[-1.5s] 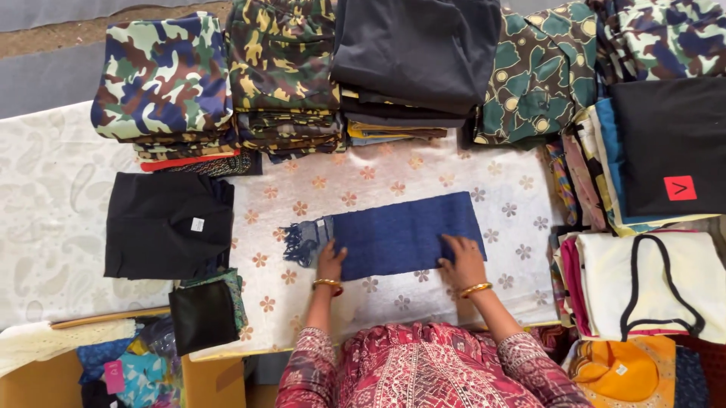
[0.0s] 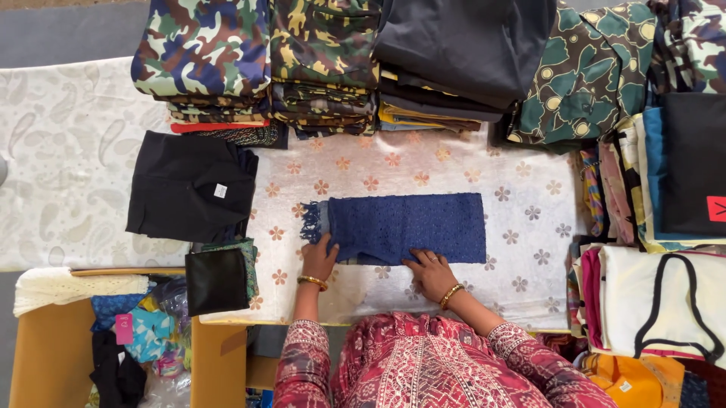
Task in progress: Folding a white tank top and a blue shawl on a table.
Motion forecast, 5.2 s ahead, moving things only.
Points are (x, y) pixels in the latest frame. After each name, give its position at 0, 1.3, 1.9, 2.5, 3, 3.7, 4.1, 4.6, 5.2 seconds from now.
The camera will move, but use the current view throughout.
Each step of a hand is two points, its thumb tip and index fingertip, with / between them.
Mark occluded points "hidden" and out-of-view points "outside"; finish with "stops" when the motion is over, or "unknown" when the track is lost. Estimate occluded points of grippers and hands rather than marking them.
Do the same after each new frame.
blue fringed shawl: (397, 229) (405, 217) (423, 226) (424, 224) (417, 229) (418, 229) (417, 219) (387, 222) (380, 222)
left hand: (338, 246)/(330, 236) (334, 213)/(329, 206) (345, 253)/(327, 236) (389, 242)/(383, 216) (387, 228)/(378, 203) (384, 228)/(373, 204) (392, 240)/(385, 213) (362, 223)/(372, 216) (353, 232)/(338, 207)
right hand: (418, 282)/(403, 260) (485, 218)/(488, 224) (503, 255)/(516, 246) (473, 242)/(484, 218) (455, 231)/(465, 207) (462, 232)/(471, 207) (486, 241)/(510, 225) (396, 243)/(405, 218) (379, 268)/(380, 238)

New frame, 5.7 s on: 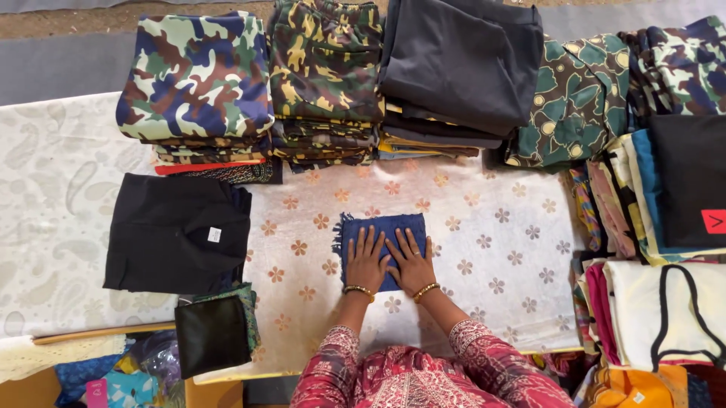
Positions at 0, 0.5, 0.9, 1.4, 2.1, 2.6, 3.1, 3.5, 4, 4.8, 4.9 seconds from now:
blue fringed shawl: (383, 247) (381, 249) (382, 250) (383, 255) (446, 246) (440, 253) (419, 255) stops
left hand: (387, 253)/(380, 230) (383, 255)/(374, 228) (382, 255)/(374, 228) (380, 280)/(371, 256) (389, 289)/(376, 263) (410, 269)/(392, 252) (391, 269)/(367, 242) (416, 279)/(399, 246) (442, 296)/(444, 263) (398, 289)/(412, 274) (403, 301)/(414, 278)
right hand: (387, 266)/(388, 239) (384, 268)/(385, 241) (384, 269)/(387, 240) (407, 262)/(409, 254) (416, 284)/(425, 255) (479, 265)/(489, 255) (463, 269)/(470, 260) (451, 269)/(462, 267) (454, 263)/(464, 263) (447, 279)/(468, 262) (442, 280)/(462, 265)

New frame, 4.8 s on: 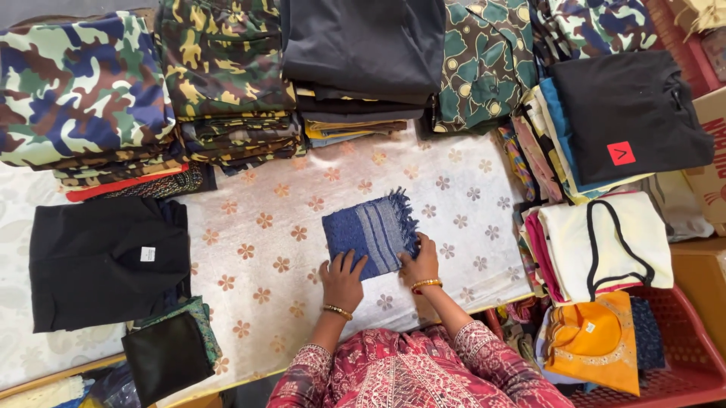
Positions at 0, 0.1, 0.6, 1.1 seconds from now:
blue fringed shawl: (369, 237) (369, 236) (381, 241) (396, 241)
left hand: (354, 273)/(364, 255) (360, 283)/(367, 259) (354, 242)/(326, 215) (373, 264)/(360, 254)
right hand: (400, 254)/(417, 233) (397, 255)/(414, 238) (414, 243)/(420, 230) (417, 256)/(434, 240)

